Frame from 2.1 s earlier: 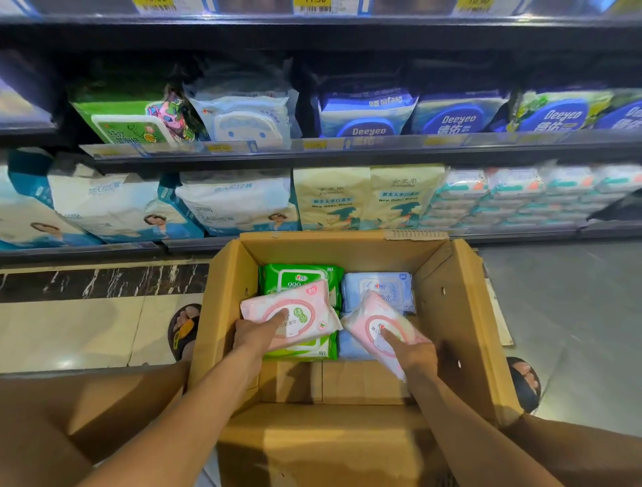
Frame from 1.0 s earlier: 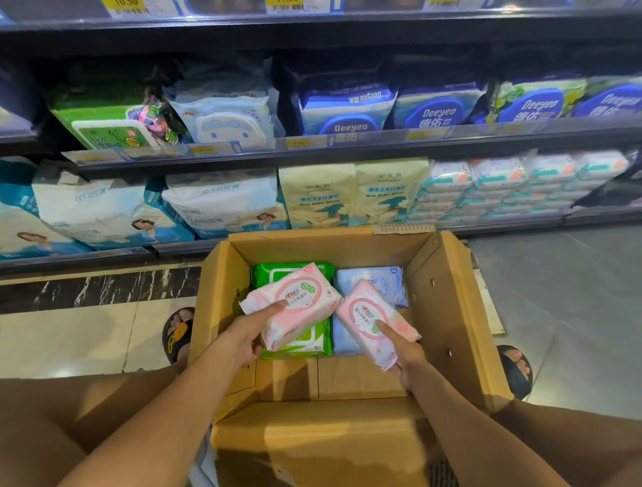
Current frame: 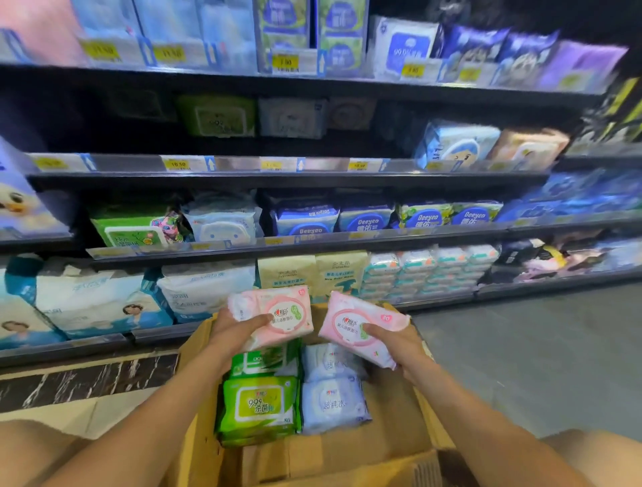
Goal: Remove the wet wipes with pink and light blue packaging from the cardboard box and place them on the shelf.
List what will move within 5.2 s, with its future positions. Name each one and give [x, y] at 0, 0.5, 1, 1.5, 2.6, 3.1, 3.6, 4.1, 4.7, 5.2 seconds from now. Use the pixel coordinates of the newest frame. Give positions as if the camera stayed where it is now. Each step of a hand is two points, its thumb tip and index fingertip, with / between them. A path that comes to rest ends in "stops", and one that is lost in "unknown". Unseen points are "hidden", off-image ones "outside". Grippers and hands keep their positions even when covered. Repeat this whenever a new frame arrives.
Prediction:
pink wet wipes pack: [275, 315] [309, 249] [315, 198] [297, 198] [302, 204] [305, 204] [304, 204] [311, 202] [376, 137] [385, 126]
pink wet wipes pack: [361, 327] [415, 261] [432, 179] [400, 123] [372, 137] [373, 130] [366, 125] [365, 119] hidden hidden
left hand: [274, 318]/[253, 309] [306, 251]/[287, 238] [308, 195]/[291, 183] [289, 199]/[279, 187] [293, 204]/[282, 192] [300, 206]/[287, 193] [296, 205]/[284, 194] [301, 204]/[288, 192] [365, 155]/[340, 107] [366, 148]/[353, 107]
right hand: [363, 331]/[374, 323] [419, 264]/[432, 261] [437, 181]/[450, 171] [400, 147]/[428, 113] [391, 140]/[413, 132] [349, 144]/[361, 145] [338, 139]/[357, 143] [359, 138]/[368, 159] [397, 160]/[411, 126] [405, 148]/[421, 119]

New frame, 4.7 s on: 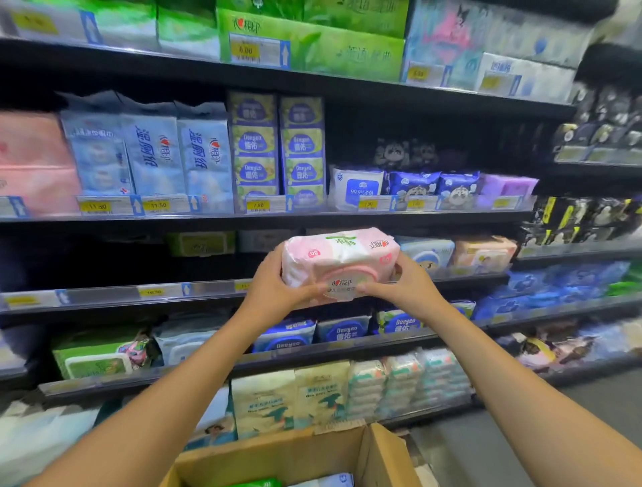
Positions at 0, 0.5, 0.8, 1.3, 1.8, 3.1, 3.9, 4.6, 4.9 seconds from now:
pink wet wipes pack: [339, 265] [350, 247] [351, 248] [346, 257] [344, 249] [338, 253] stops
left hand: [327, 287]/[304, 244] [334, 269]/[320, 235] [332, 265]/[315, 238] [324, 263]/[305, 255] [335, 266]/[335, 255] [325, 324]/[329, 294] outside outside outside
right hand: [359, 288]/[369, 255] [370, 266]/[380, 242] [368, 267]/[382, 245] [374, 261]/[380, 258] [343, 270]/[346, 265] [344, 306]/[349, 290] outside outside outside

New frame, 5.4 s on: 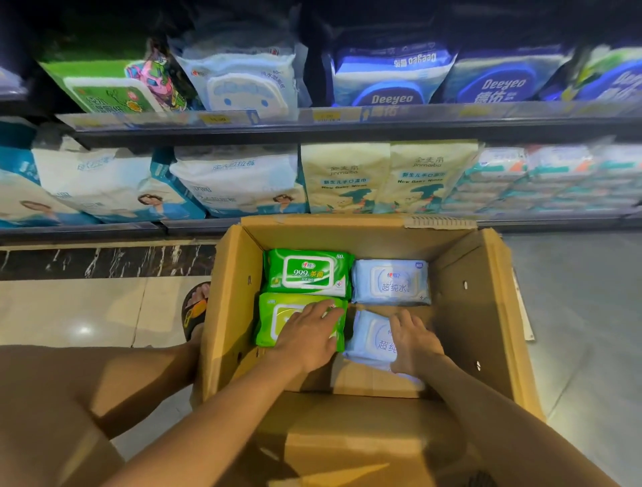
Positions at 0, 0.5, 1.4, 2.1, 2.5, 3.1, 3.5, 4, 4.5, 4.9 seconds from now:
light blue wet wipes pack: [381, 341] [391, 351] [348, 342] [240, 280] [247, 266] [245, 262] [243, 267] [238, 269] [203, 235] [130, 122]
light blue wet wipes pack: [391, 281] [391, 281] hidden [389, 282] [390, 281] [386, 286] [384, 290] [403, 287] [447, 225] [489, 126]
left hand: [334, 335]/[340, 303] [377, 332]/[357, 300] [360, 319]/[344, 291] [243, 273]/[229, 261] [238, 267]/[231, 251] [231, 260]/[229, 248] [233, 264]/[229, 250] [235, 259]/[224, 239] [204, 221]/[196, 184] [94, 96]/[144, 57]
right hand: [393, 369]/[393, 324] [410, 377]/[414, 314] [366, 372]/[372, 277] [393, 322]/[412, 289] [396, 292]/[408, 287] [388, 277]/[387, 282] [376, 284]/[393, 291] [400, 299]/[425, 286] [463, 254]/[484, 232] [563, 131]/[557, 98]

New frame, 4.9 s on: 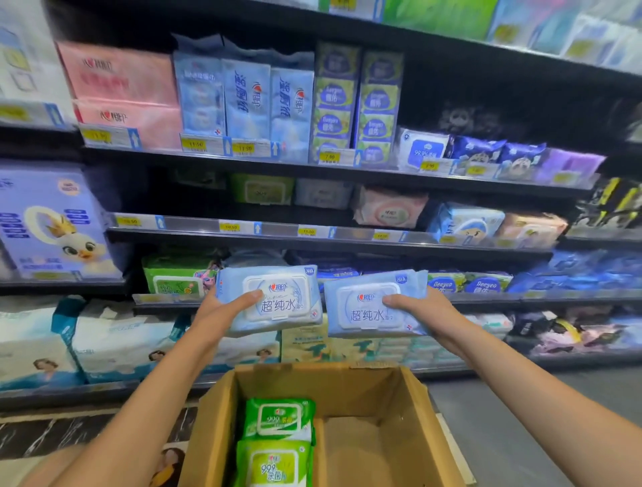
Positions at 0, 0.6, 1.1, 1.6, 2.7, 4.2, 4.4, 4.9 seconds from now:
light blue wet wipes pack: [270, 297] [267, 268] [264, 265] [264, 266] [265, 270] [268, 270] [276, 268] [325, 222]
light blue wet wipes pack: [375, 302] [367, 243] [339, 196] [327, 201] [326, 204] [322, 196] [327, 188] [327, 188]
left hand: [262, 291]/[251, 277] [263, 261]/[251, 252] [260, 259]/[247, 251] [259, 261]/[246, 251] [258, 266]/[246, 254] [260, 266]/[247, 253] [269, 268]/[256, 252] [318, 229]/[291, 200]
right hand: [382, 301]/[384, 293] [392, 249]/[386, 251] [357, 218]/[370, 189] [346, 223]/[357, 192] [309, 239]/[318, 223] [324, 217]/[338, 217] [331, 228]/[333, 225] [352, 234]/[353, 219]

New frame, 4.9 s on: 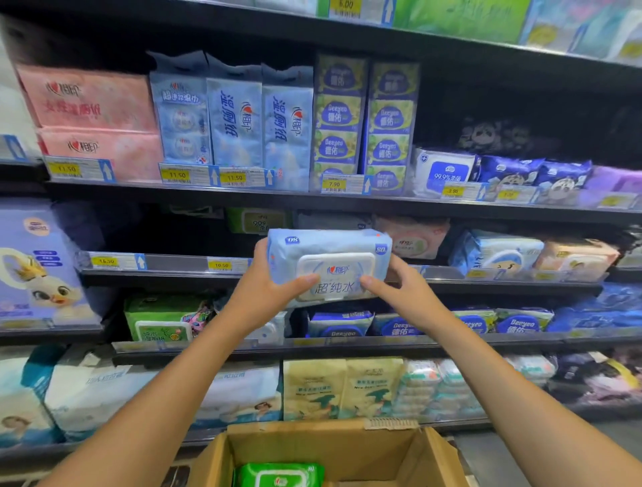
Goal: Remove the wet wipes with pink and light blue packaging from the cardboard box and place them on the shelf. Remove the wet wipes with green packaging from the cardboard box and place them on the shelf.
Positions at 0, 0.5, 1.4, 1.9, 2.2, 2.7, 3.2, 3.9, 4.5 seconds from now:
light blue wet wipes pack: [329, 264] [343, 239] [337, 248] [336, 244] [337, 243] [338, 243] [337, 248] stops
left hand: [319, 277]/[288, 238] [314, 261]/[296, 211] [314, 276]/[310, 261] [326, 271]/[329, 249] [328, 268]/[331, 248] [330, 284]/[333, 254] [303, 386]/[307, 342] outside outside
right hand: [363, 280]/[364, 260] [364, 258]/[379, 230] [360, 273]/[367, 260] [337, 274]/[343, 258] [340, 271]/[346, 254] [342, 283]/[351, 257] [337, 372]/[342, 335] outside outside

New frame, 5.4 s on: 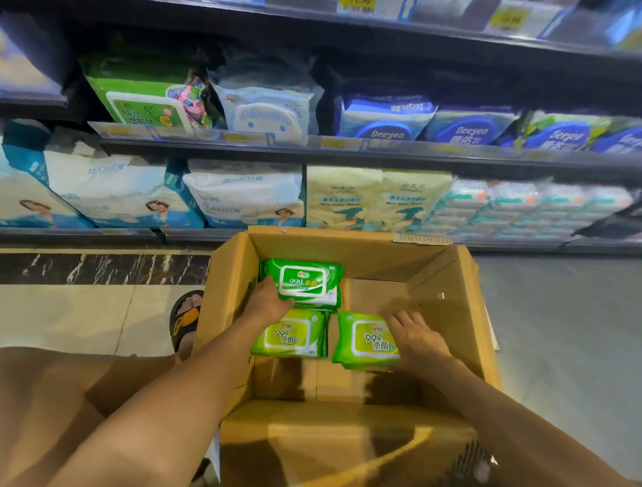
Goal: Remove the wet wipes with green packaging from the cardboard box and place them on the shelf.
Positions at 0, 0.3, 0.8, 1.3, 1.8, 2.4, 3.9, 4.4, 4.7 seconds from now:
lime green wet wipes pack: [369, 339] [375, 336] [365, 343] [375, 345] [372, 345] [382, 339] [312, 38] outside outside
dark green wet wipes pack: [302, 282] [301, 284] [305, 290] [311, 288] [309, 290] [305, 280] [133, 112] [123, 108] [115, 110]
left hand: [293, 304]/[279, 288] [296, 283]/[266, 282] [305, 284]/[278, 289] [319, 279]/[301, 279] [315, 284]/[297, 275] [310, 278]/[290, 260] [49, 99]/[47, 77] [23, 82]/[44, 71] [27, 81]/[34, 71]
right hand: [379, 361]/[383, 310] [381, 363]/[388, 316] [372, 367]/[379, 326] [381, 360]/[382, 344] [376, 358]/[377, 363] [380, 345]/[386, 338] [372, 63]/[375, 71] outside outside

